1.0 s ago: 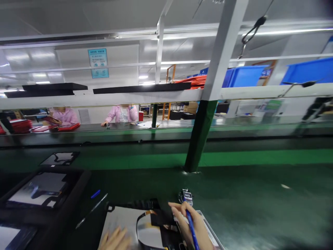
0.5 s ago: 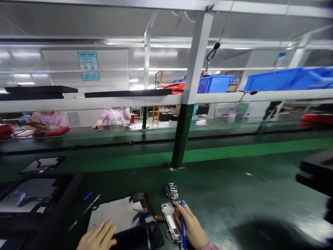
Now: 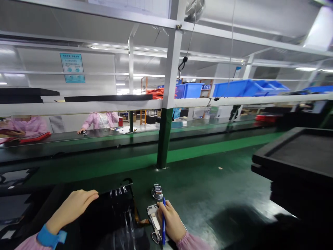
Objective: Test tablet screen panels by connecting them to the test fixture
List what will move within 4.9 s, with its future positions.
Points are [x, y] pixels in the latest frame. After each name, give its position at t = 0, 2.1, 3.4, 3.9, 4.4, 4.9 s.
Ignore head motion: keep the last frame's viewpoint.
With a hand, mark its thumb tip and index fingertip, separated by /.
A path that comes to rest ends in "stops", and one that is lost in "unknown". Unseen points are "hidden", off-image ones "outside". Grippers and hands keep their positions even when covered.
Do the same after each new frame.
tablet screen panel: [107, 219] [108, 210] [108, 197] [114, 206] [115, 207] [119, 208]
blue pen: [164, 222] [140, 201] [146, 201] [153, 199] [150, 201] [155, 200]
right hand: [160, 209]/[155, 207] [129, 192]/[139, 195] [131, 193]/[141, 196] [138, 188]/[149, 195] [135, 191]/[145, 196] [142, 186]/[151, 191]

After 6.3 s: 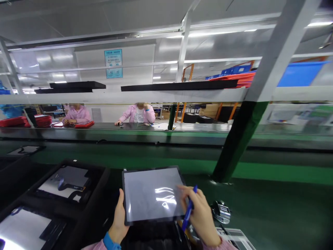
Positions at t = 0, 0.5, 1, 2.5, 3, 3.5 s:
tablet screen panel: [154, 194] [156, 194] [156, 194] [152, 198] [166, 226] [159, 241]
blue pen: [189, 208] [203, 218] [209, 220] outside outside outside
left hand: [124, 189]/[136, 188] [123, 189]/[133, 188] [124, 188]/[133, 187] [131, 194]/[130, 190] [132, 225]/[130, 219] [126, 238]/[137, 242]
right hand: [184, 197]/[183, 201] [186, 197]/[194, 203] [188, 200]/[197, 205] [225, 228]/[234, 243] [214, 247]/outside outside

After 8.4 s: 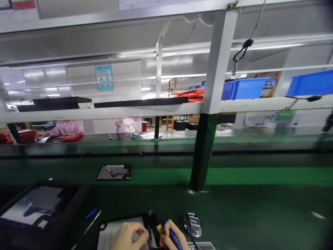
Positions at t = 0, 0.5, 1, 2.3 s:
tablet screen panel: [125, 235] [126, 235] [126, 235] [131, 247]
blue pen: hidden hidden [171, 236] [177, 248]

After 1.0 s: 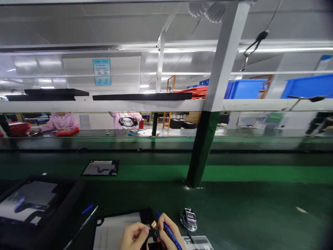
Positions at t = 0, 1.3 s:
tablet screen panel: [124, 231] [128, 243]
blue pen: [169, 231] [175, 243]
left hand: [149, 226]/[152, 235] [152, 234]/[149, 232]
right hand: [155, 226]/[162, 231] [157, 239]/[161, 236]

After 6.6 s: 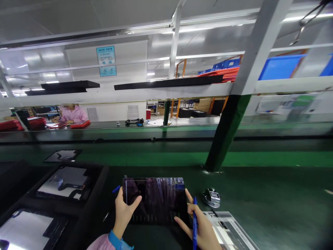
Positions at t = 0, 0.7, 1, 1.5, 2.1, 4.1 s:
tablet screen panel: [155, 201] [152, 195] [158, 199] [159, 190] [145, 189] [158, 200]
blue pen: [195, 224] [191, 195] [199, 198] [206, 201] [193, 214] [213, 205]
left hand: [139, 195]/[133, 187] [119, 182]/[119, 178] [126, 184]/[126, 189] [137, 200]/[124, 176] [127, 189]/[121, 188] [123, 187]/[135, 189]
right hand: [178, 214]/[188, 217] [176, 184]/[187, 189] [180, 185]/[192, 189] [185, 185]/[198, 192] [176, 205]/[185, 219] [195, 184]/[194, 189]

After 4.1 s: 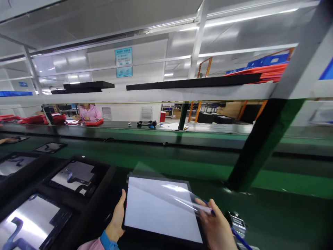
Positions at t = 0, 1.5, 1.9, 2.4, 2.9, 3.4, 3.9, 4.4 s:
tablet screen panel: [162, 210] [160, 204] [159, 203] [159, 204] [154, 202] [153, 202] [166, 242] [166, 249]
blue pen: [232, 231] [229, 244] [227, 241] [226, 240] outside outside outside outside
left hand: [127, 189]/[139, 193] [128, 192]/[133, 191] [129, 192]/[132, 190] [128, 191]/[134, 190] [126, 190]/[136, 193] [125, 190]/[134, 191] [129, 225]/[128, 216] outside
right hand: [210, 201]/[207, 206] [204, 219]/[216, 228] [201, 221]/[214, 228] [201, 221]/[213, 227] outside/[245, 249] outside/[229, 235] outside outside

